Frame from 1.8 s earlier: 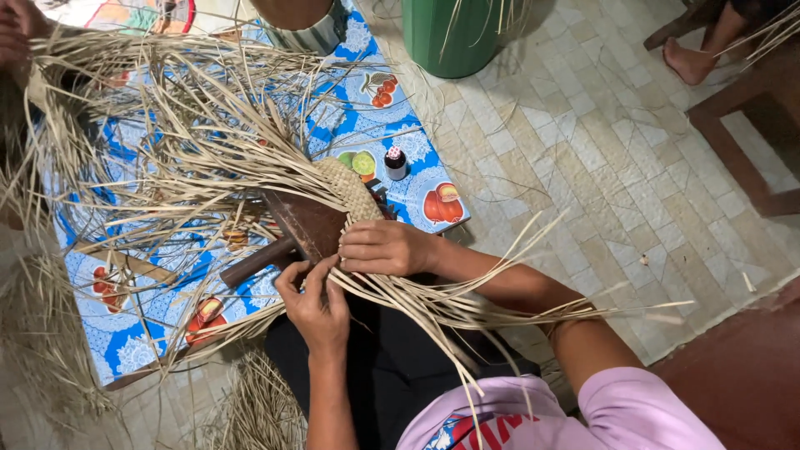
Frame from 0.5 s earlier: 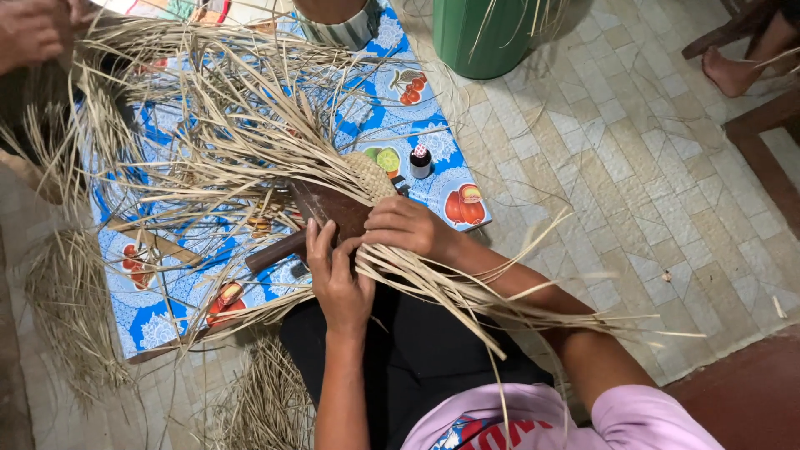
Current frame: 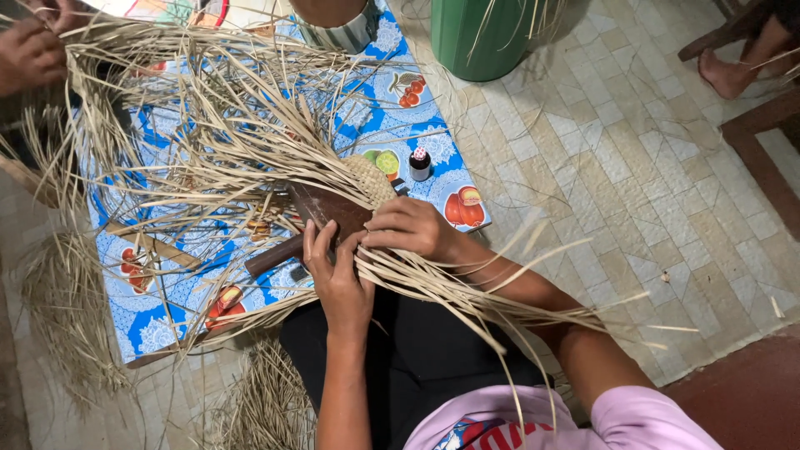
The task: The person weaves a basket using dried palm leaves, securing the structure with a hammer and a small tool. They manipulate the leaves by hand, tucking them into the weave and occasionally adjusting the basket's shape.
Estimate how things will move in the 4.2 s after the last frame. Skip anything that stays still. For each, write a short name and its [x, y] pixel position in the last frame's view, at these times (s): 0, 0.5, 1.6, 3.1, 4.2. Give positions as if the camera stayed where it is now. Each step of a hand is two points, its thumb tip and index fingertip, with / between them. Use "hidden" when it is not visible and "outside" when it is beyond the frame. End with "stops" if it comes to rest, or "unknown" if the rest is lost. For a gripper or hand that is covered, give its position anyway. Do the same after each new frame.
partly woven palm-leaf basket on a wooden mold: [354, 207] [350, 206] [332, 210] [343, 217] [318, 225]
left hand: [360, 244]/[358, 235] [362, 237]/[360, 235] [354, 236]/[351, 230] [356, 218]/[349, 215] [384, 249]/[380, 230]
right hand: [372, 246]/[361, 239] [386, 251]/[375, 241] [359, 236]/[352, 227] [383, 261]/[385, 261] [419, 168]/[415, 164]

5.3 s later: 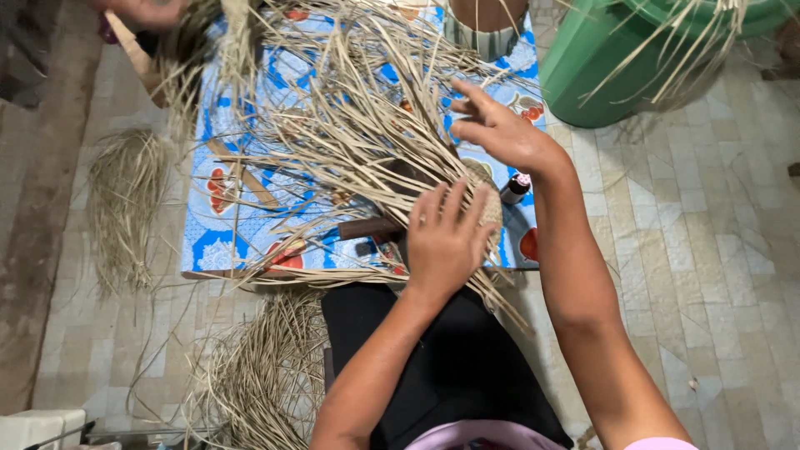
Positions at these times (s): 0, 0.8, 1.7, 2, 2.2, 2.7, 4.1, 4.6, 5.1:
partly woven palm-leaf basket on a wooden mold: [448, 202] [438, 211] [451, 219] [447, 220] [444, 222] [452, 220] [456, 215] [455, 221] [457, 229]
left hand: [493, 220]/[482, 187] [447, 208]/[394, 184] [274, 105]/[282, 108] [288, 103]/[292, 104] [376, 137]/[376, 150] [422, 153]/[430, 155] [250, 17]/outside [446, 175]/[437, 182] [452, 138]/[476, 123]
right hand: [453, 128]/[452, 80] [396, 168]/[400, 113] [427, 134]/[447, 69] [426, 168]/[432, 89] [443, 147]/[422, 78] [454, 87]/[470, 9] [475, 104]/[488, 71] [452, 157]/[492, 76] [488, 163]/[489, 154]

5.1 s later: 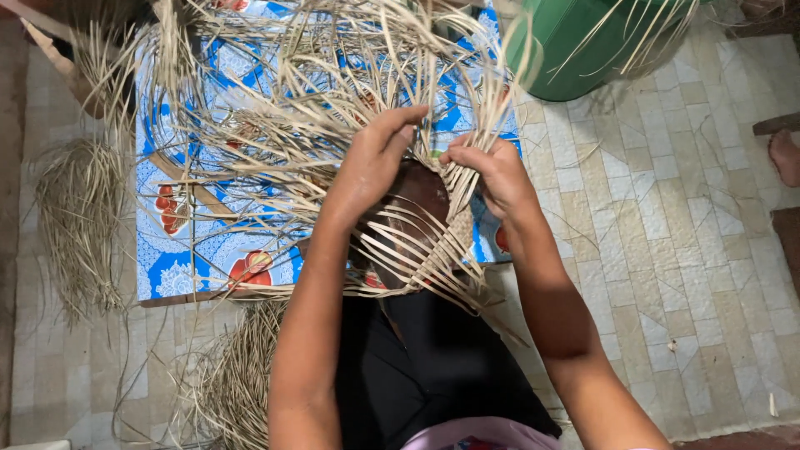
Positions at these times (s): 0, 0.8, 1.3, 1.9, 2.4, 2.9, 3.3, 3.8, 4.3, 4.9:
partly woven palm-leaf basket on a wooden mold: [422, 225] [423, 227] [424, 228] [413, 220] [417, 224] [403, 226] [414, 224] [417, 226] stops
left hand: [406, 132]/[431, 113] [424, 135]/[414, 111] [425, 175]/[424, 177] [382, 169]/[383, 164] [405, 169]/[387, 162] [396, 170]/[390, 169] [400, 157]/[403, 153] [412, 151]/[429, 121] [422, 174]/[429, 164] [418, 165]/[427, 160]
right hand: [450, 152]/[451, 143] [433, 163]/[435, 158] [445, 165]/[444, 158] [365, 269]/[404, 188] [354, 278]/[384, 212] [386, 252]/[425, 169] [388, 198]/[412, 158] [446, 135]/[447, 121] [436, 145]/[465, 104] [443, 195]/[427, 152]

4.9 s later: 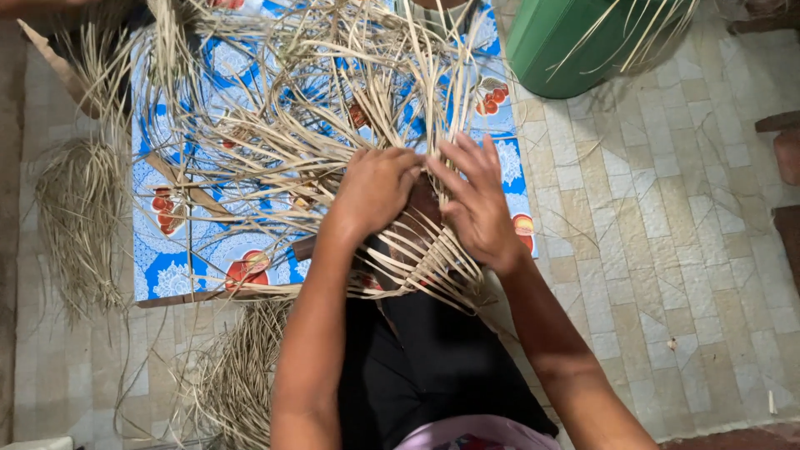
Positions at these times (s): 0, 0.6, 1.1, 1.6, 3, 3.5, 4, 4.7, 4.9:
partly woven palm-leaf basket on a wooden mold: [420, 225] [421, 226] [414, 225] [409, 207] [420, 201] [420, 190] [416, 191] [420, 190] [423, 186]
left hand: [417, 164]/[426, 159] [390, 128]/[387, 135] [176, 201]/[158, 215] [188, 234]/[175, 230] [288, 196]/[273, 152] [343, 208]/[333, 197] [358, 206]/[336, 193] [337, 210]/[317, 190] [389, 223]/[385, 219]
right hand: [442, 196]/[426, 153] [422, 197]/[419, 162] [443, 197]/[435, 152] [468, 202]/[465, 198] [461, 199]/[459, 187] [475, 173]/[463, 169] [453, 167]/[445, 177] [468, 160]/[477, 144] [447, 145]/[456, 145]

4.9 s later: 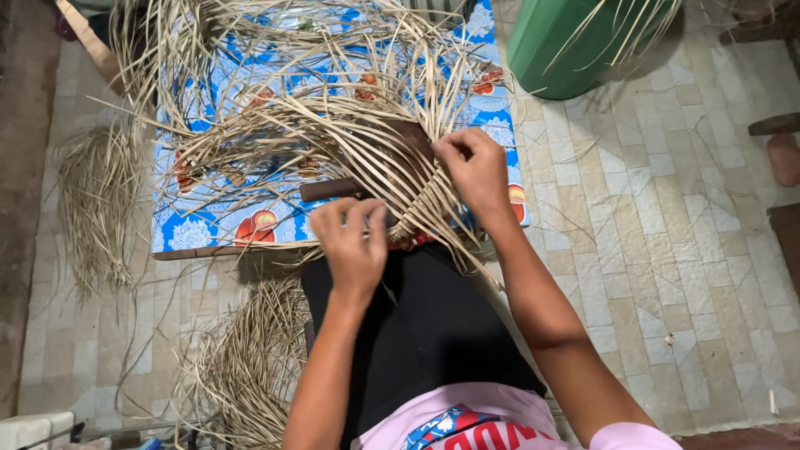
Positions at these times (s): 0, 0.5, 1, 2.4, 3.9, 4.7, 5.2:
left hand: [382, 207]/[379, 203] [434, 175]/[432, 171] [433, 164]/[430, 159] [335, 299]/[335, 305] [400, 229]/[393, 240] [394, 227]/[382, 211] [394, 226]/[387, 215]
right hand: [436, 142]/[444, 142] [439, 134]/[449, 137] [441, 156]/[443, 151] [420, 187]/[424, 180] [448, 208]/[457, 163] [396, 220]/[395, 212] [411, 238]/[405, 235]

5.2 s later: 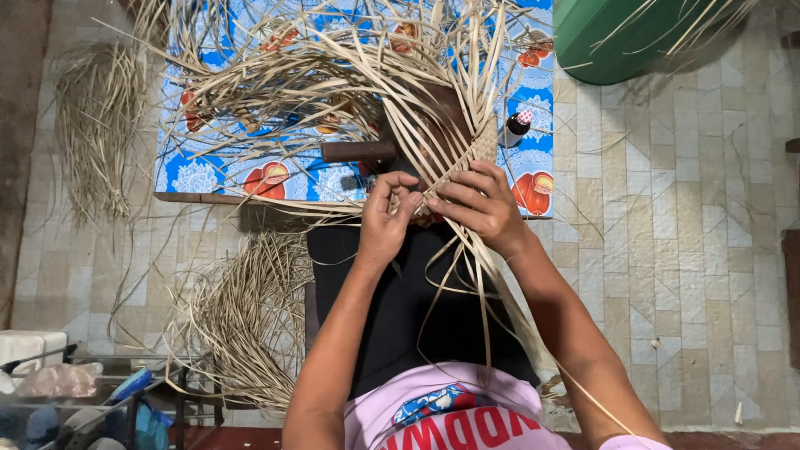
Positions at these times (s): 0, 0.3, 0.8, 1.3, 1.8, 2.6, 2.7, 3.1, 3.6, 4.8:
partly woven palm-leaf basket on a wooden mold: [442, 150] [442, 149] [441, 150] [444, 152] [446, 153] [451, 151] [453, 150] [459, 147] [458, 149] [448, 152]
left hand: [418, 194]/[412, 182] [420, 197]/[407, 169] [427, 195]/[430, 179] [422, 196]/[407, 167] [426, 194]/[417, 156] [443, 187]/[421, 152] [442, 191]/[416, 143] [452, 174]/[441, 166] [467, 181]/[444, 159] [457, 176]/[453, 130]
right hand: [438, 210]/[431, 206] [426, 200]/[428, 196] [438, 204]/[438, 199] [433, 191]/[433, 188] [454, 203]/[441, 183] [464, 199]/[461, 198] [459, 188]/[454, 183] [455, 163]/[458, 156] [466, 195]/[464, 189] [451, 162]/[456, 156]

